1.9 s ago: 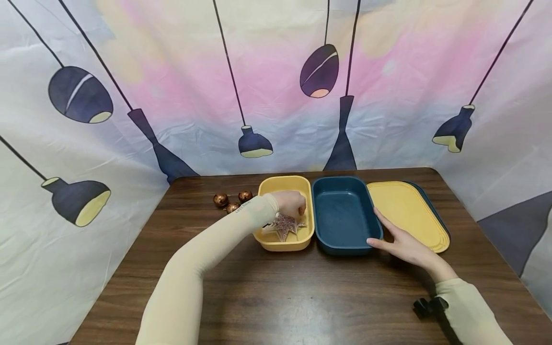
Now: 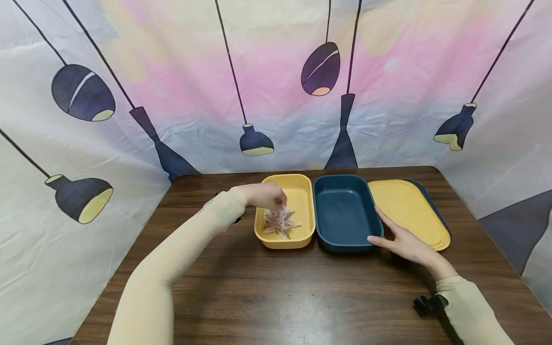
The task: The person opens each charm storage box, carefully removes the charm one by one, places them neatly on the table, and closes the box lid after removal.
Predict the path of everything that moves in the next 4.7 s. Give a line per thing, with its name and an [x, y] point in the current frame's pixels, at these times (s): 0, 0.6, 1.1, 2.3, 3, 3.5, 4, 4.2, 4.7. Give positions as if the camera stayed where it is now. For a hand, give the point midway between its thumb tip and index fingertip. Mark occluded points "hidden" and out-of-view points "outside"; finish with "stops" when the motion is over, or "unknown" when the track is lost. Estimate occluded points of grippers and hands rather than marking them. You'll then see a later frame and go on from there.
pink glitter star charm: [280, 221] [279, 219] [279, 218] [253, 187] [205, 176] [196, 195] [195, 207] [196, 211] [201, 216]
left hand: [274, 210] [271, 211] [269, 208] [237, 177] [182, 169] [173, 189] [174, 200] [175, 204] [183, 209]

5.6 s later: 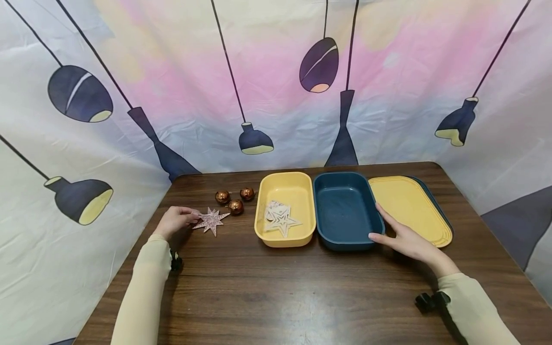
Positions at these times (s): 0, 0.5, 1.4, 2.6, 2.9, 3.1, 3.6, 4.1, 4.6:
left hand: [191, 215] [190, 215] [176, 208] [219, 164] [234, 159] [247, 166] [264, 190] [269, 207] [265, 216]

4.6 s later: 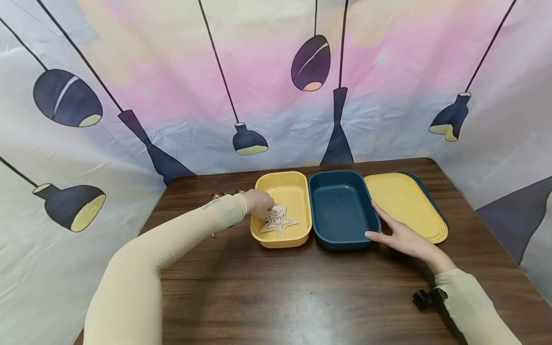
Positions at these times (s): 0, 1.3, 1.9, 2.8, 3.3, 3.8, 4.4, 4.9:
white cutout star charm: [279, 222] [280, 222] [270, 205] [224, 177] [199, 182] [188, 192] [191, 205] [198, 215]
left hand: [260, 217] [259, 209] [244, 196] [198, 177] [170, 183] [159, 196] [162, 209] [168, 219]

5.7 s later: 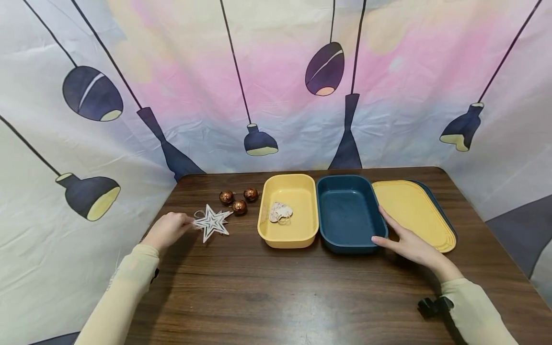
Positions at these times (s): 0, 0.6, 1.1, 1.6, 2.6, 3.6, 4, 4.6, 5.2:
white cutout star charm: [212, 222] [217, 225] [219, 227] stops
left hand: [186, 225] [193, 230] [195, 234] [195, 235] [185, 238] [184, 231] [184, 225] [188, 213] [210, 193]

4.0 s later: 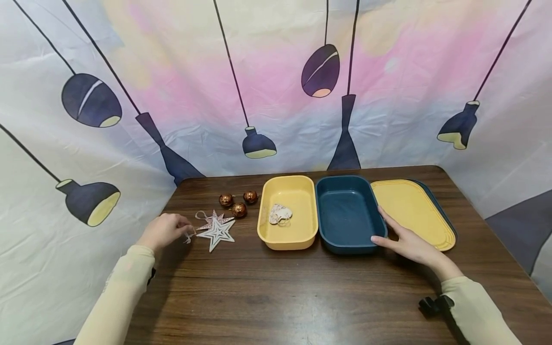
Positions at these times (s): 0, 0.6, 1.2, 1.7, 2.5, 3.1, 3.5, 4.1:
left hand: [183, 229] [187, 216] [210, 196] [232, 178] [268, 157] [287, 176] [285, 188] [282, 202]

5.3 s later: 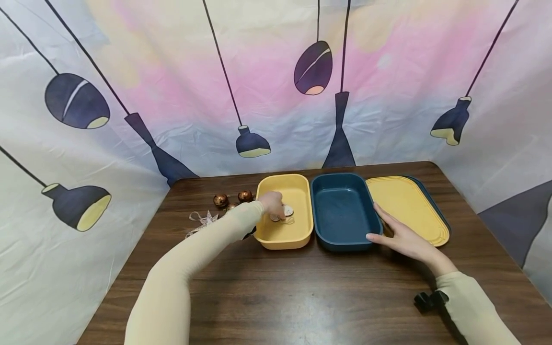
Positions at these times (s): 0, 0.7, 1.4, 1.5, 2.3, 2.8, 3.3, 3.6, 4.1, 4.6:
small white figure charm: [282, 212] [286, 211] [286, 211] [285, 212] [286, 211] [287, 200] [280, 183] [267, 172] [232, 164] [204, 173]
left hand: [277, 213] [281, 209] [283, 211] [282, 213] [278, 214] [279, 204] [273, 183] [260, 173] [223, 163] [195, 171]

